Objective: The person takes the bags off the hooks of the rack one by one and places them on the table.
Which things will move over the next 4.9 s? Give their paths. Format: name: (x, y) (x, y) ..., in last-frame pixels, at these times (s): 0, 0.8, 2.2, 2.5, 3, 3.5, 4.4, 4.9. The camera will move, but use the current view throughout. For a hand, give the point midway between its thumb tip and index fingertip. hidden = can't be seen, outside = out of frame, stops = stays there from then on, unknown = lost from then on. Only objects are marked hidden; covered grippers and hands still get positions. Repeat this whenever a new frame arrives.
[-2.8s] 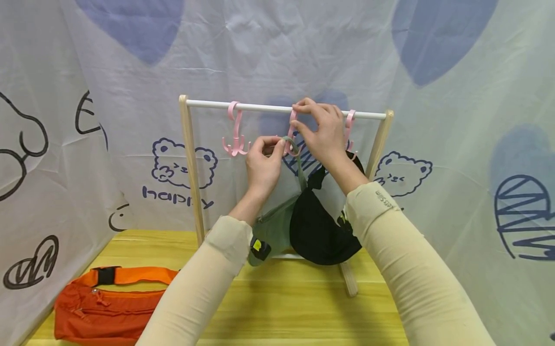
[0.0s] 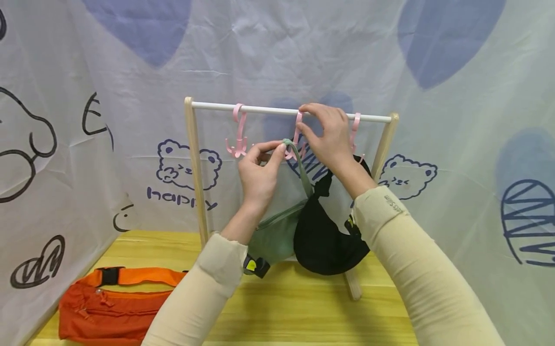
green shoulder bag: (277, 235) (265, 238) (266, 270) (267, 273) (268, 281) (272, 287) (277, 284) (280, 287)
left hand: (281, 146) (259, 144) (252, 169) (251, 171) (245, 173) (241, 178) (244, 197) (243, 207)
right hand: (296, 118) (305, 130) (310, 221) (305, 234) (308, 239) (310, 243) (320, 243) (321, 243)

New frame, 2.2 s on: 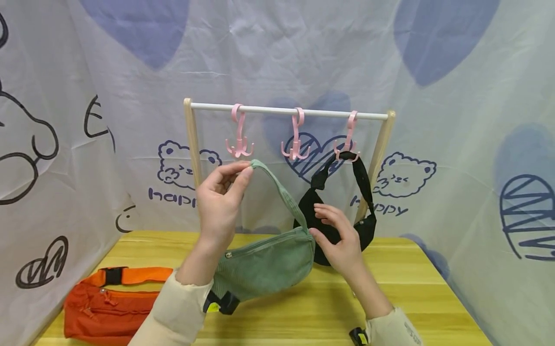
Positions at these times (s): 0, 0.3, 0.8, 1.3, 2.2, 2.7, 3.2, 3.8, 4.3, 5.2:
green shoulder bag: (265, 267) (266, 271) (268, 278) (271, 284) (276, 281) (280, 284) (282, 283) (285, 280) (286, 280) (271, 274)
left hand: (250, 168) (249, 170) (243, 172) (240, 177) (244, 196) (243, 206) (237, 212) (241, 233) (245, 241) (231, 232)
right hand: (309, 219) (304, 232) (307, 237) (309, 241) (319, 241) (320, 241) (322, 240) (326, 238) (326, 238) (312, 241)

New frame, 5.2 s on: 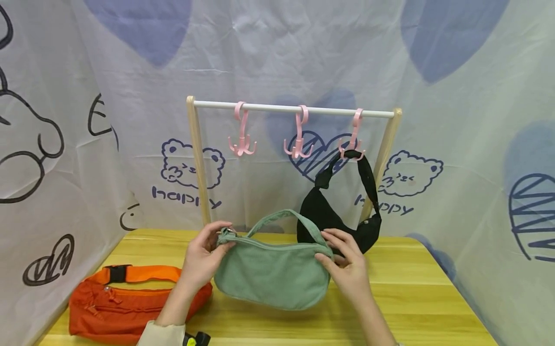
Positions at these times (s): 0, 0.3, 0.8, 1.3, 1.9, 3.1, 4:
green shoulder bag: (274, 274) (270, 277) (268, 280) (266, 275) (268, 272) (263, 278) (263, 286)
left hand: (234, 231) (231, 230) (230, 229) (229, 227) (233, 231) (230, 245) (230, 255)
right hand: (316, 241) (313, 244) (309, 246) (308, 249) (310, 239) (296, 252) (294, 264)

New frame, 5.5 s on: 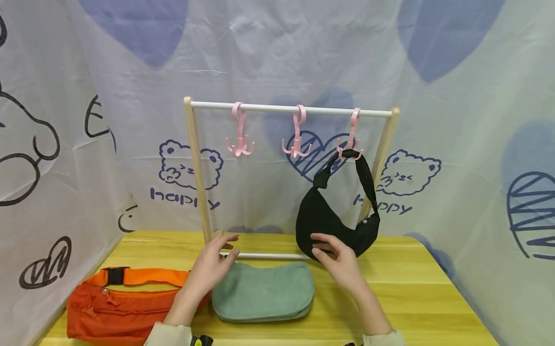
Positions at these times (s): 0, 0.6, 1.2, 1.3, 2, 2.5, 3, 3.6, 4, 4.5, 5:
left hand: (240, 239) (266, 219) (298, 191) (303, 187) (326, 161) (333, 154) (334, 156) (333, 155) (332, 150) (334, 148) (334, 144)
right hand: (309, 239) (344, 208) (361, 160) (362, 153) (357, 117) (348, 119) stops

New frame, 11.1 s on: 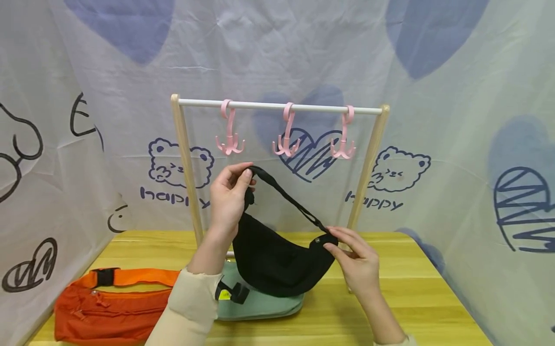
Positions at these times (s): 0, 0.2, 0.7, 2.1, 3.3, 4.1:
left hand: (251, 168) (248, 172) (244, 183) (234, 218) (228, 220) (229, 216)
right hand: (324, 236) (324, 235) (326, 233) (326, 242) (332, 234) (346, 227)

